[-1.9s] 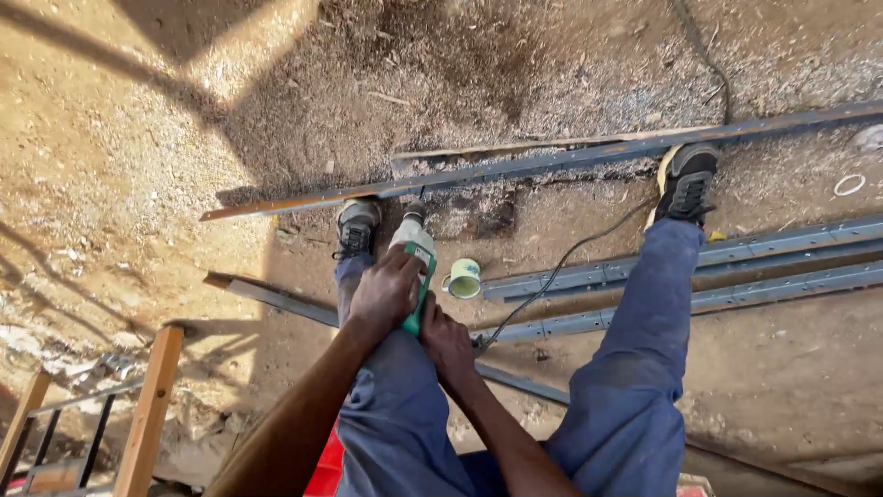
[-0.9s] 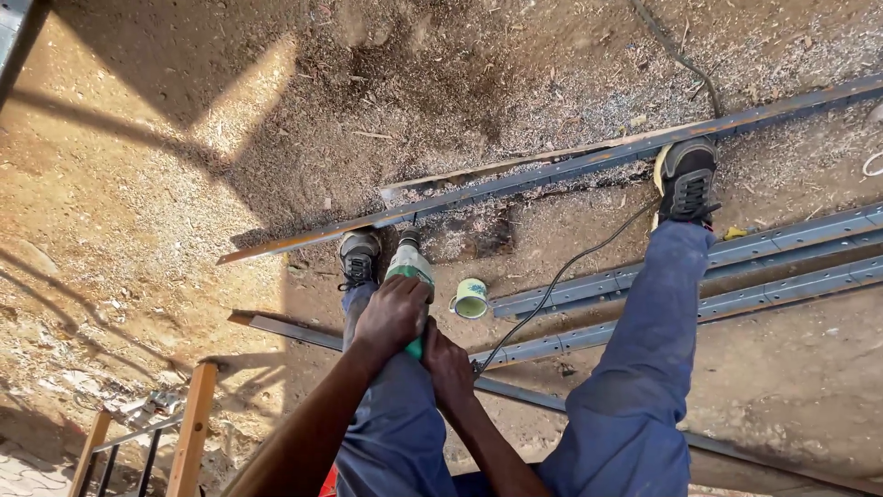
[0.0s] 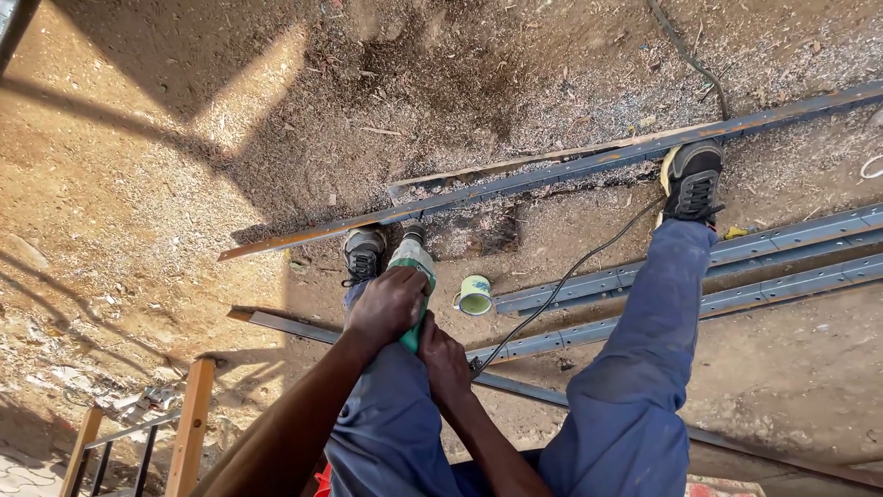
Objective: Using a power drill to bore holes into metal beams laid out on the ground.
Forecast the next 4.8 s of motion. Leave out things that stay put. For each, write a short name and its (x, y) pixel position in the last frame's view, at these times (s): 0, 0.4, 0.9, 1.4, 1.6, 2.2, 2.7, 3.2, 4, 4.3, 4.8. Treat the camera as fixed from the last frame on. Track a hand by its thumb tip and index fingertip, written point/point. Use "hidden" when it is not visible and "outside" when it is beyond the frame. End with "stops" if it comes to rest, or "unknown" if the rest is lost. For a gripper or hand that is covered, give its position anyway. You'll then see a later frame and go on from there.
green and silver corded power drill: (411, 269) (413, 270) (413, 268) (414, 267) (414, 268) (415, 268) (415, 268) (422, 280) (426, 267) (430, 269) (470, 387)
left hand: (422, 292)/(420, 290) (426, 293)/(424, 292) (424, 290)/(425, 288) (425, 287)/(424, 288) (427, 291)/(425, 289) (427, 289)/(425, 288) (425, 288)/(424, 287) (416, 278)/(413, 259) (445, 287)/(403, 271) (451, 291)/(403, 268) (453, 370)/(438, 356)
right hand: (427, 344)/(428, 315) (430, 342)/(431, 314) (431, 344)/(431, 315) (432, 343)/(431, 314) (433, 343)/(432, 314) (434, 341)/(433, 311) (433, 341)/(431, 309) (429, 343)/(433, 309) (437, 337)/(437, 303) (443, 340)/(445, 305) (504, 451)/(504, 393)

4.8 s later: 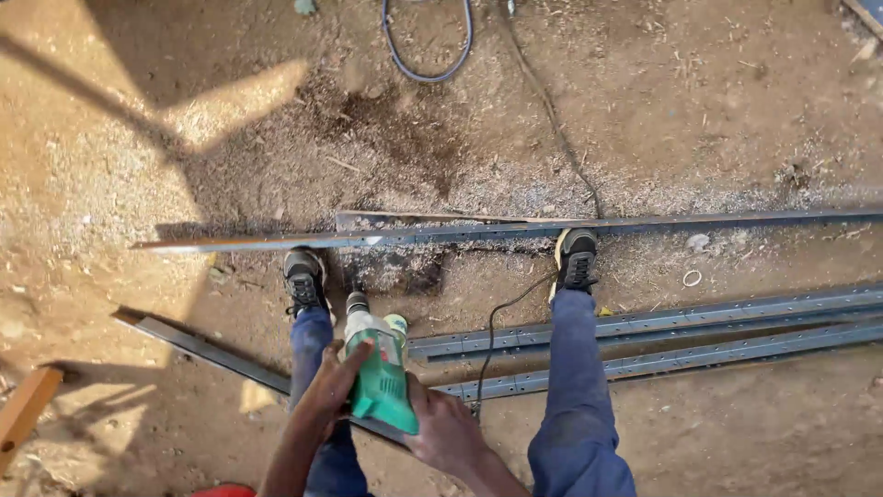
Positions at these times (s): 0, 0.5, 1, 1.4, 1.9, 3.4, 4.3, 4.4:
green and silver corded power drill: (378, 366) (363, 358) (296, 325) (280, 326) (323, 342) (341, 349) stops
long blue steel beam with a rusty end: (517, 229) (517, 229) (517, 229) (475, 235) (453, 231) (523, 227) (502, 230) (502, 230)
left hand: (368, 340)/(352, 340) (343, 323)/(353, 326) (275, 300)/(274, 302) (257, 303)/(259, 297) (303, 322)/(301, 316) (326, 327)/(324, 319) stops
right hand: (399, 432)/(407, 375) (418, 324)/(428, 310) (390, 292)/(405, 304) (385, 252)/(395, 239) (401, 224)/(400, 227) (462, 230)/(466, 229) (394, 292)/(398, 283) (377, 331)/(385, 327)

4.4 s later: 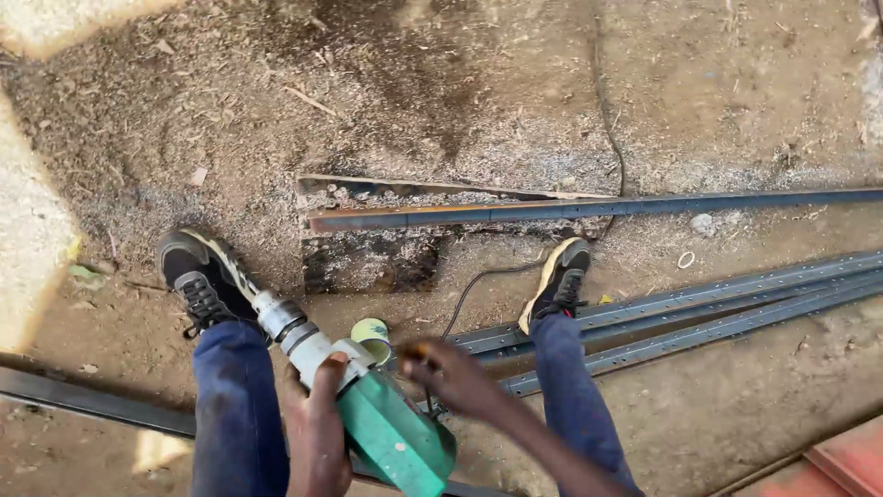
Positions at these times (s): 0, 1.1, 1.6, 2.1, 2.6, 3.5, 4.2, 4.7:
green and silver corded power drill: (362, 400) (441, 370) (395, 331) (375, 330) (379, 330) (369, 323) stops
left hand: (335, 359)/(327, 350) (420, 312)/(430, 323) (371, 272)/(388, 286) (352, 268)/(376, 285) (356, 268)/(382, 287) (347, 265)/(374, 283) (337, 265)/(373, 283) (331, 349)/(324, 342)
right hand: (404, 364)/(398, 351) (468, 442)/(479, 375) (419, 403)/(439, 344) (392, 408)/(418, 340) (394, 405)/(423, 337) (387, 402)/(414, 336) (378, 405)/(412, 330) (393, 388)/(400, 343)

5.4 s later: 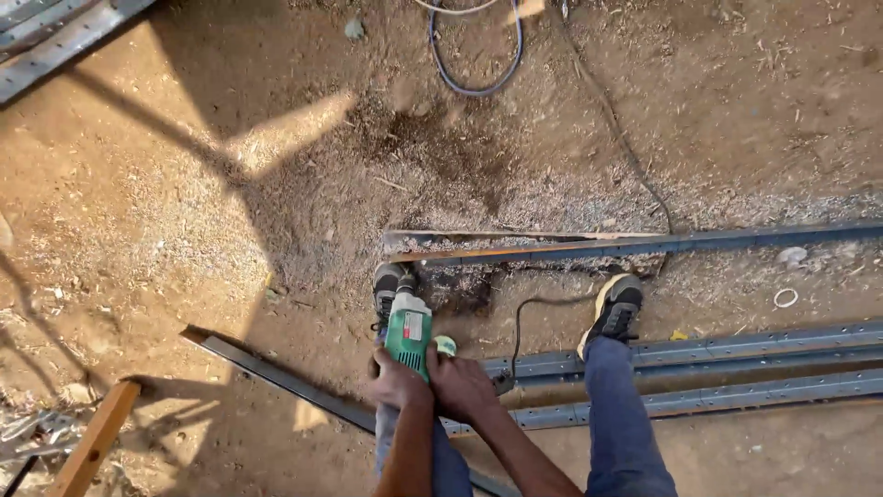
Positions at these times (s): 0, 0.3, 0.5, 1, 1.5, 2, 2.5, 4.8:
green and silver corded power drill: (408, 329) (417, 326) (406, 321) (392, 328) (390, 327) (395, 325) (406, 317) (393, 305)
left hand: (385, 343)/(380, 347) (396, 343)/(394, 343) (377, 345)/(382, 336) (358, 338)/(372, 337) (361, 332)/(361, 331) (370, 336)/(373, 333) (379, 338)/(382, 329) (420, 322)/(408, 316)
right hand: (442, 389)/(431, 343) (455, 385)/(445, 349) (433, 377)/(429, 337) (409, 387)/(414, 341) (405, 388)/(412, 341) (421, 378)/(417, 339) (430, 382)/(433, 339) (391, 321)/(407, 322)

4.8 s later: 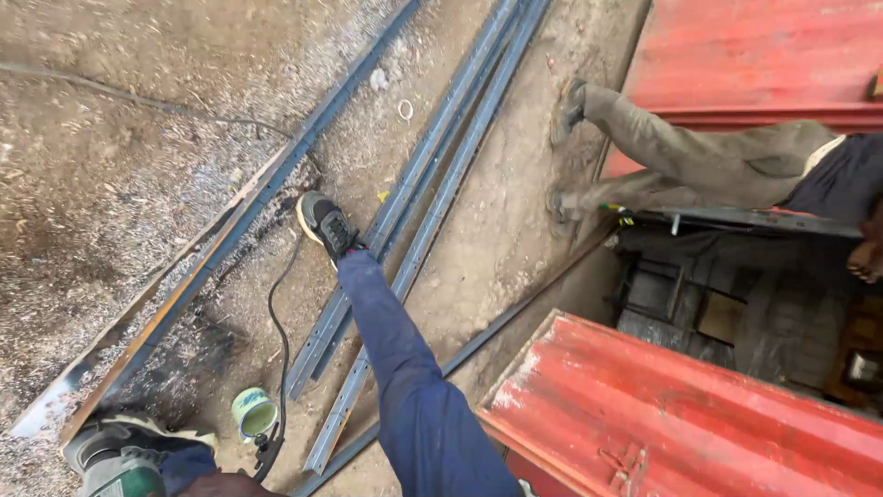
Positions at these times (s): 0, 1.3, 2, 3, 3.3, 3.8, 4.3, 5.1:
green and silver corded power drill: (127, 479) outside outside outside stops
left hand: (185, 442)/(168, 451) outside outside outside stops
right hand: outside/(161, 474) outside/(158, 492) outside/(163, 489) outside/(173, 480) outside/(167, 486) outside/(176, 485) outside/(169, 484) outside/(166, 485)

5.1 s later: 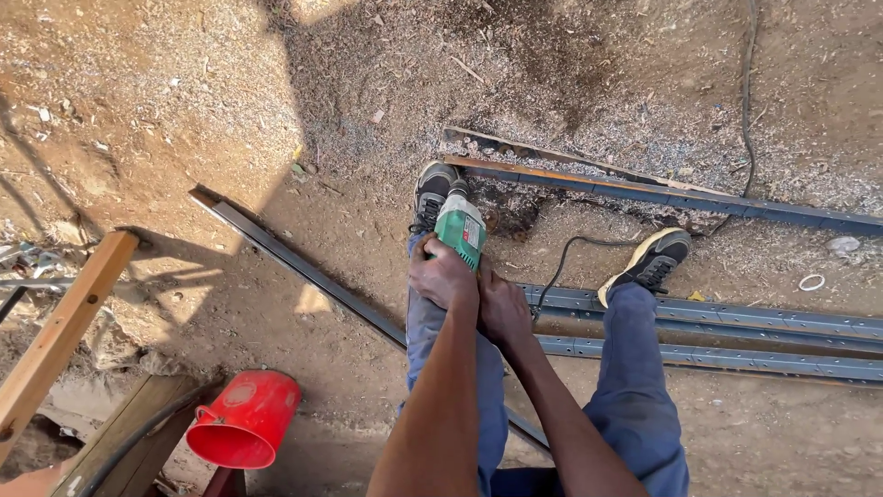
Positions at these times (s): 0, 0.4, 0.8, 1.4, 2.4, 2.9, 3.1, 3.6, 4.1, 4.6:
green and silver corded power drill: (459, 231) (462, 228) (460, 223) (457, 222) (463, 216) (466, 217) (465, 218) (461, 220) (458, 224) (475, 267)
left hand: (426, 256)/(435, 241) (430, 250)/(438, 235) (427, 242)/(433, 229) (422, 240)/(430, 229) (430, 230)/(430, 225) (432, 230)/(433, 226) (431, 234)/(436, 224) (424, 240)/(428, 229) (420, 238)/(427, 228) (462, 251)/(463, 242)
right hand: (474, 295)/(481, 261) (472, 291)/(480, 258) (472, 287)/(479, 255) (469, 286)/(477, 252) (467, 286)/(481, 244) (474, 285)/(488, 245) (474, 283)/(486, 244) (473, 282)/(483, 245) (472, 281)/(482, 244) (483, 326)/(499, 277)

